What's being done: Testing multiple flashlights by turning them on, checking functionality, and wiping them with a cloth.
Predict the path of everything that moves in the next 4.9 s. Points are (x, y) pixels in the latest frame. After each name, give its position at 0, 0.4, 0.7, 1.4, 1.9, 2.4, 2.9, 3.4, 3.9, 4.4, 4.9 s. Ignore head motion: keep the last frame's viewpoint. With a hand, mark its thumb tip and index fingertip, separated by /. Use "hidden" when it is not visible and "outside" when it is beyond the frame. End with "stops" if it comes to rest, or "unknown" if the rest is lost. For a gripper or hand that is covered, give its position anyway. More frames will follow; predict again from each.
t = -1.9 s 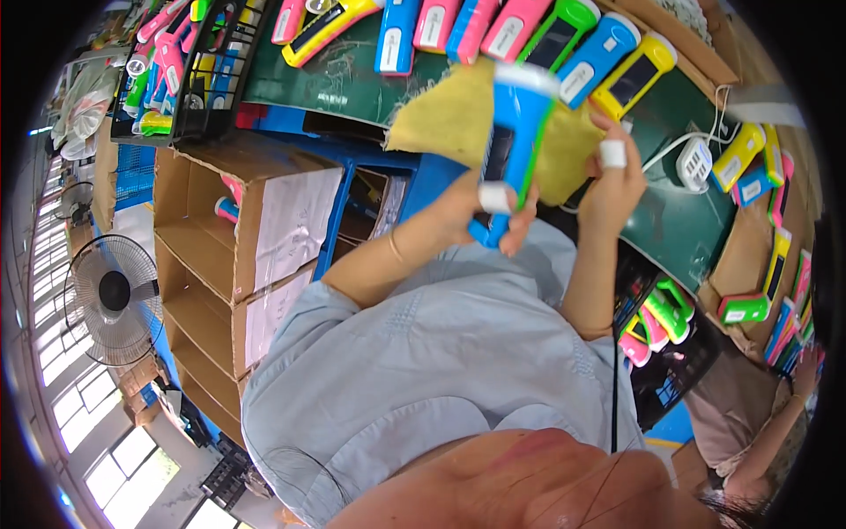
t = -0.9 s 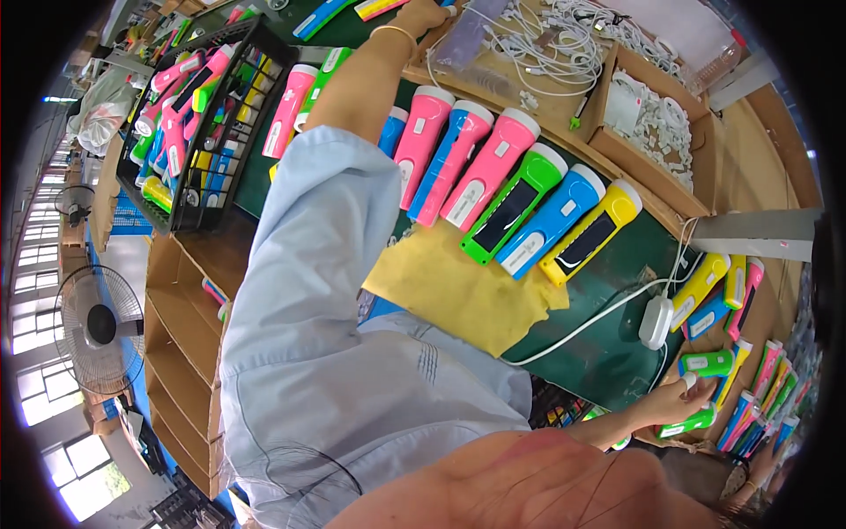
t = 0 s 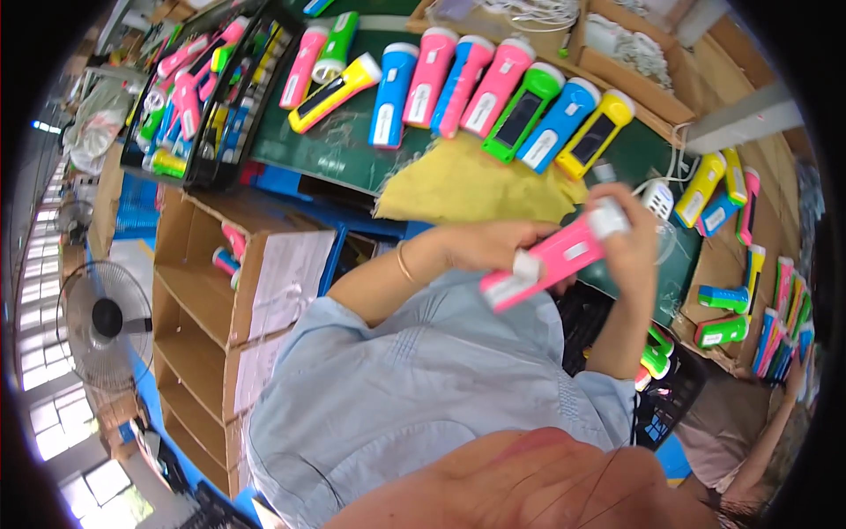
pink and blue flashlight: (555, 258) (543, 213) (552, 199) (565, 176) (552, 145) (532, 180) (545, 223) (550, 215) (552, 210) (562, 192) (572, 209)
white charging cable: (644, 188) (644, 188) (621, 219) (580, 258) (646, 255) (625, 239) (609, 233) (625, 221) (622, 215) stops
left hand: (550, 267)/(568, 253) (561, 181)/(571, 197) (564, 166)/(577, 174) (581, 141)/(587, 150) (536, 89)/(566, 113) (533, 156)/(557, 147) (567, 219)/(568, 199) (572, 240)/(561, 188) (569, 234)/(554, 176) (581, 168)/(585, 166) (554, 121)/(589, 157)
right hand: (601, 217)/(600, 199) (592, 228)/(588, 217) (591, 233)/(589, 218) (595, 204)/(596, 191) (543, 282)/(542, 263) (538, 237)/(550, 217) (586, 258)/(575, 258) (587, 235)/(582, 241) (575, 222)/(576, 228) (620, 265)/(624, 228) (573, 228)/(581, 209)

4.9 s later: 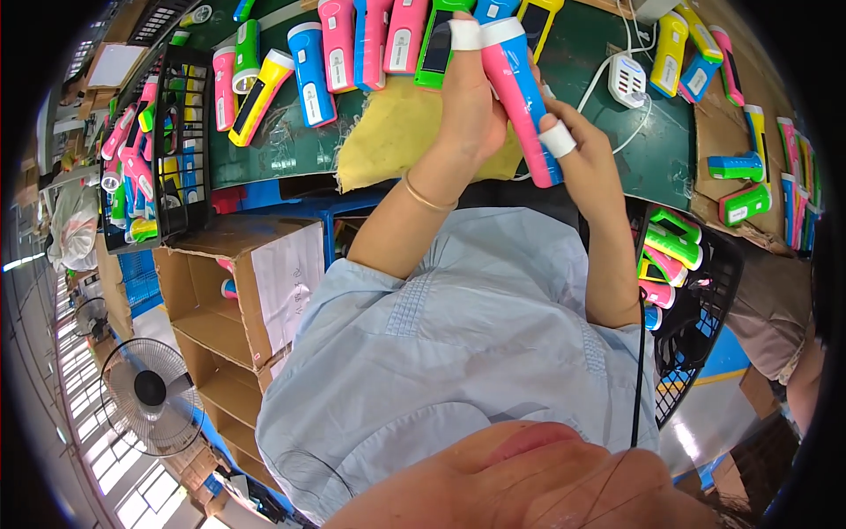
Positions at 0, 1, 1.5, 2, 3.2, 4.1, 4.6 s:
pink and blue flashlight: (522, 103) (752, 122) (734, 129) stops
blue and green flashlight: hidden hidden outside (501, 95) (478, 46) (508, 54) (498, 77)
white charging cable: (588, 93) (588, 93) (588, 93) (588, 93) (549, 146) (595, 94) (592, 91)
left hand: (456, 22)/(516, 43) outside outside/(417, 2) (509, 68)/(510, 66) outside (453, 12)/(503, 22) (496, 46)/(499, 32)
right hand: (532, 122)/(537, 102) (746, 131)/(737, 125) (594, 50)/(565, 35) (513, 136)/(528, 91) (569, 100)/(559, 90) (531, 178)/(531, 143) (543, 121)/(535, 122)

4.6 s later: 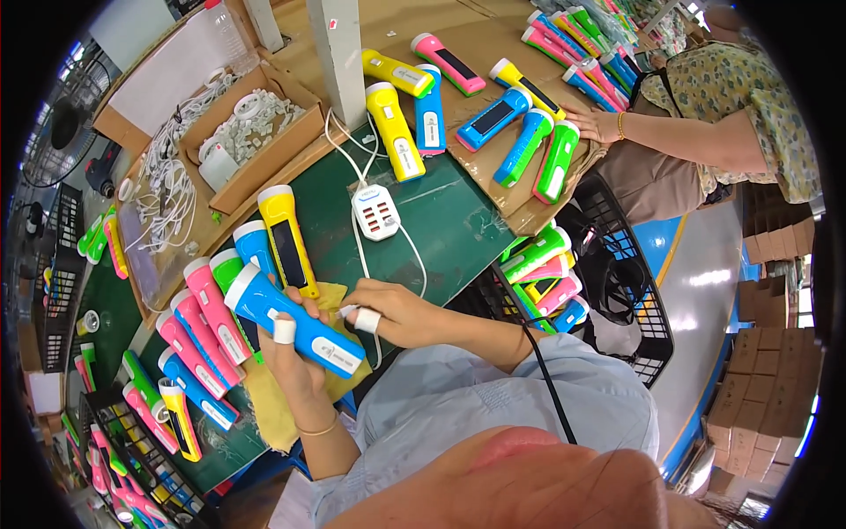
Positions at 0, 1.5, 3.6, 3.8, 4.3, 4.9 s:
blue and green flashlight: (297, 324) (321, 350) (301, 314) (295, 323) (305, 327) (300, 329)
white charging cable: (362, 258) (363, 261) (350, 334) (343, 289) stops
left hand: (274, 311)/(272, 279) (307, 325)/(312, 311) (309, 298)/(274, 293) (275, 307)/(275, 291) (228, 337)/(261, 299) (221, 335)/(271, 296)
right hand: (351, 320)/(350, 319) (358, 310)/(367, 323) (363, 309)/(362, 309) (361, 303)/(331, 284) (317, 336)/(305, 320) (329, 339)/(318, 308)

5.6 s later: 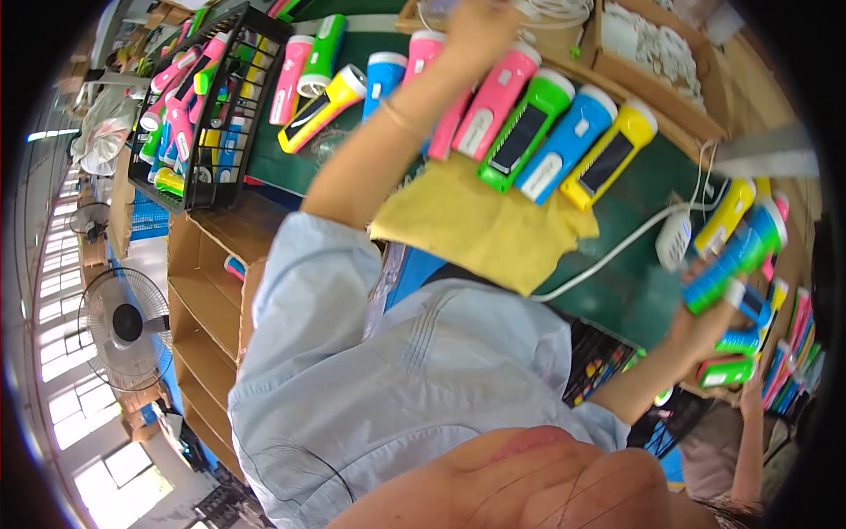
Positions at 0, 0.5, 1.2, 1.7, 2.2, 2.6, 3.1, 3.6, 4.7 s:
blue and green flashlight: (735, 258) (768, 257) stops
yellow and pink flashlight: hidden hidden (540, 229) (562, 215) (565, 218) (596, 159) (586, 221) (572, 215) (566, 243)
white charging cable: (608, 257) (608, 257) (608, 257) (608, 257) (630, 251) (578, 287) (579, 303) (614, 298) (622, 268)
left hand: (513, 13)/(504, 5) outside (561, 219)/(566, 196) (589, 178)/(597, 185) (594, 187)/(597, 189) (623, 162)/(580, 62) (618, 186)/(622, 197) (549, 130)/(606, 171) (573, 228)/(594, 207)
right hand: (731, 276)/(717, 254) (754, 287)/(765, 268) (555, 262)/(568, 232) (591, 262)/(590, 245) (597, 264)/(596, 245) (637, 261)/(629, 243) (612, 259)/(610, 247) (533, 343)/(526, 330) (593, 283)/(585, 286)

